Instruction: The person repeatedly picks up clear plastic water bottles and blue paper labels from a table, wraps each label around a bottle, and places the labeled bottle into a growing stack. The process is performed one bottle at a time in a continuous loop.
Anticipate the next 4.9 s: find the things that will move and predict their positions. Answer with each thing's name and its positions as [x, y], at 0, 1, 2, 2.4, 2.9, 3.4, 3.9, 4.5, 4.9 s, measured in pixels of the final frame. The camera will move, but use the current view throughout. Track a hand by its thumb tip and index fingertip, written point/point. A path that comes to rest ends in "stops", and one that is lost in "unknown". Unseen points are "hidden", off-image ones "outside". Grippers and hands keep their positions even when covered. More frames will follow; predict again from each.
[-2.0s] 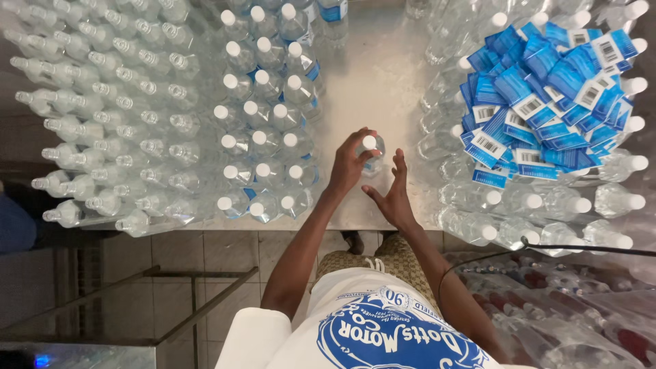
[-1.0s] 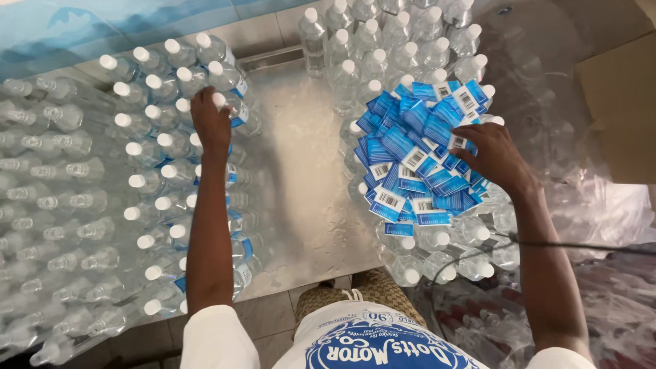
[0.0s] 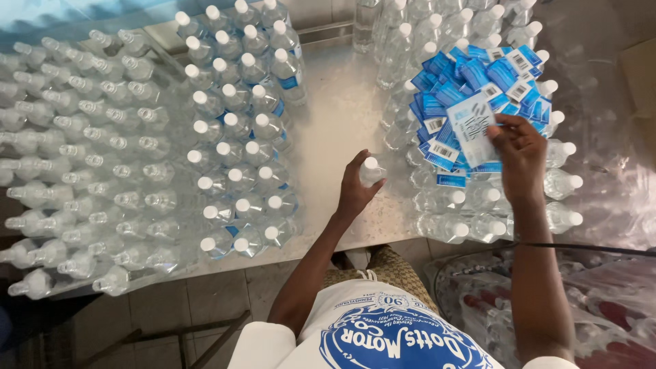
clear water bottle with white cap: [371, 172] [337, 205] [337, 205] [337, 205] [337, 205] [337, 205] [337, 205] [340, 198] [344, 196]
blue and white label: [475, 129] [349, 206] [351, 227] [344, 217] [333, 208] [338, 211] [343, 199] [345, 199] [348, 195]
left hand: [384, 181]/[368, 154] [342, 204]/[340, 182] [344, 231]/[338, 200] [325, 218]/[332, 194] [309, 212]/[308, 191] [331, 202]/[325, 178] [338, 190]/[334, 178] [334, 190]/[333, 178] [331, 191]/[334, 176]
right hand: [490, 130]/[493, 120] [354, 202]/[349, 190] [353, 217]/[365, 211] [350, 215]/[365, 210] [356, 222]/[354, 219] [353, 206]/[344, 207] [357, 188]/[358, 184] [351, 209]/[355, 179] [338, 212]/[363, 174]

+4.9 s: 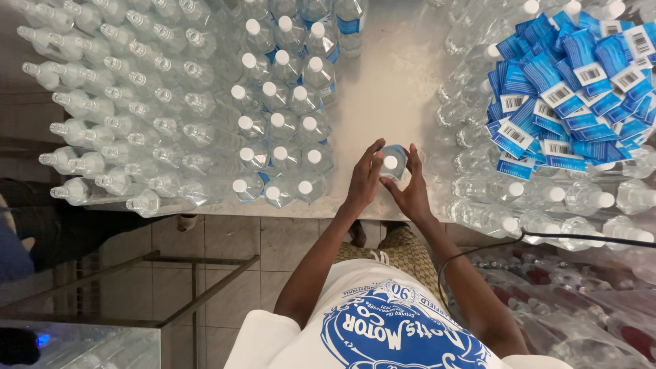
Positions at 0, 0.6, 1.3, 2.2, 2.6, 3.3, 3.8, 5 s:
clear water bottle with white cap: [392, 164] [390, 166] [388, 166] [389, 155] [377, 74] [353, 50] stops
blue and white label: hidden hidden hidden hidden outside outside [653, 51] [425, 155]
left hand: [378, 155]/[384, 141] [375, 152]/[381, 141] [367, 154]/[380, 146] [398, 159]/[394, 140] [386, 66]/[375, 46] outside outside [409, 154]/[404, 129]
right hand: [380, 179]/[416, 145] [375, 180]/[405, 148] [374, 180]/[403, 151] [388, 189]/[427, 149] [540, 148]/[567, 119] outside outside [449, 147]/[456, 140]

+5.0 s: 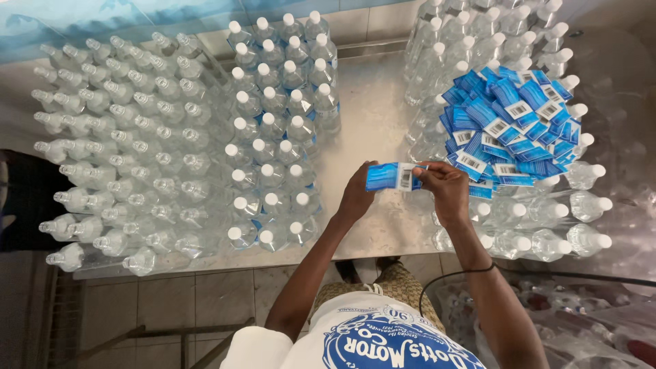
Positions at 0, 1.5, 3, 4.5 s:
blue and white label: [395, 177] [376, 190] [379, 179] hidden
left hand: [384, 183]/[376, 162] [363, 172]/[365, 168] [367, 169]/[370, 159] [356, 176]/[365, 167]
right hand: [414, 169]/[419, 163] [391, 182]/[388, 180] [370, 194]/[390, 162] [366, 195]/[387, 169]

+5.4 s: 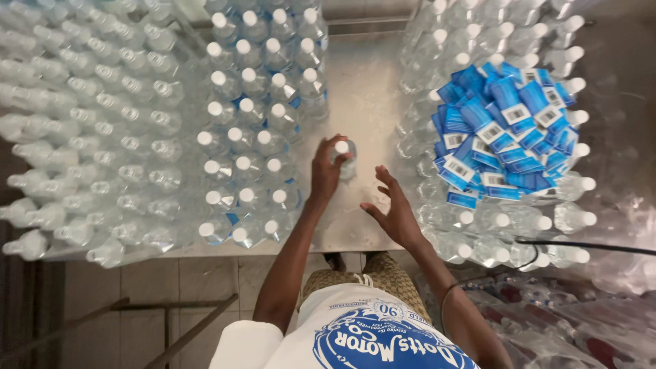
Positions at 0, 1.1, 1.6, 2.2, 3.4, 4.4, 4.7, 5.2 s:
clear water bottle with white cap: [344, 158] [312, 118] stops
clear water bottle with white cap: hidden [423, 135] [397, 147] [349, 199] stops
blue and white label: hidden [468, 158] [462, 144] [369, 185] [350, 219] [347, 203] [339, 209] [345, 201]
left hand: [352, 156]/[343, 137] [428, 153]/[416, 117] [410, 159]/[387, 131] [361, 212]/[342, 177] [352, 220]/[350, 199] [329, 201]/[333, 188] [324, 200]/[326, 190] [323, 198]/[324, 183]
right hand: [358, 203]/[381, 163] [461, 168]/[457, 162] [494, 159]/[502, 155] [388, 188]/[390, 184] [357, 209]/[369, 207] [356, 222]/[363, 225] [380, 210]/[355, 206] [357, 219]/[356, 204]

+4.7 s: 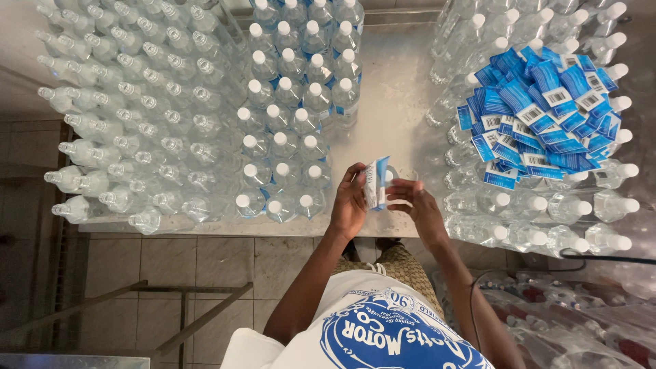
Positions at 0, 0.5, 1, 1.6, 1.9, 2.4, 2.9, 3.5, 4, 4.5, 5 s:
blue and white label: [377, 183] [383, 177] [383, 173] [376, 181] [393, 193] [387, 183] hidden hidden hidden hidden hidden
left hand: [362, 174]/[364, 165] [361, 172]/[360, 160] [377, 180]/[362, 155] [368, 174]/[360, 156] [384, 181]/[385, 164] [383, 169]/[375, 157] [377, 166]/[381, 155] [375, 171]/[380, 157] [369, 171]/[378, 159] [365, 171]/[376, 160] [362, 173]/[371, 162]
right hand: [421, 183]/[393, 181] [395, 194]/[394, 180] [391, 198]/[398, 173] [386, 204]/[390, 203] [421, 181]/[412, 171] [404, 168]/[400, 171] [408, 158]/[404, 158] [379, 194]/[402, 163] [376, 195]/[398, 170] stops

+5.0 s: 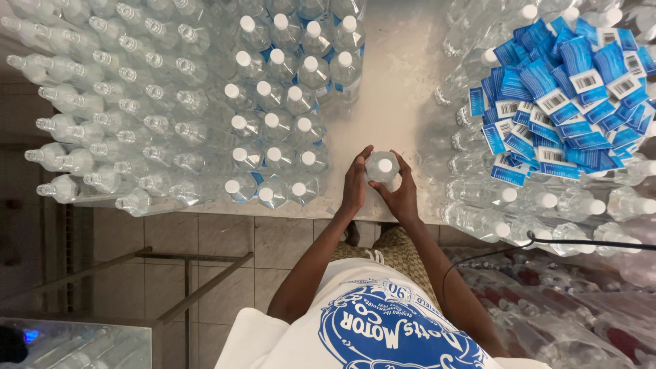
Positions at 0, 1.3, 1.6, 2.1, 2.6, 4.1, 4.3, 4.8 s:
clear water bottle with white cap: [382, 167] [382, 168] [382, 168] [379, 166] [357, 121] [336, 109] stops
clear water bottle with white cap: [480, 222] [480, 222] [480, 222] [480, 222] [480, 222] [428, 210] [402, 190] [386, 179]
blue and white label: hidden hidden hidden hidden hidden [543, 132] [454, 151] [411, 167]
left hand: [360, 160]/[370, 147] [360, 164]/[371, 149] [361, 165]/[367, 148] [389, 171]/[381, 151] [369, 123]/[355, 106] [442, 223]/[450, 200] [412, 203]/[414, 179] [397, 177]/[390, 141]
right hand: [368, 183]/[398, 153] [365, 184]/[394, 154] [369, 184]/[397, 151] [365, 179]/[391, 150] [430, 170]/[450, 142] [541, 147]/[539, 136] [456, 165]/[460, 155] [416, 184]/[424, 179]

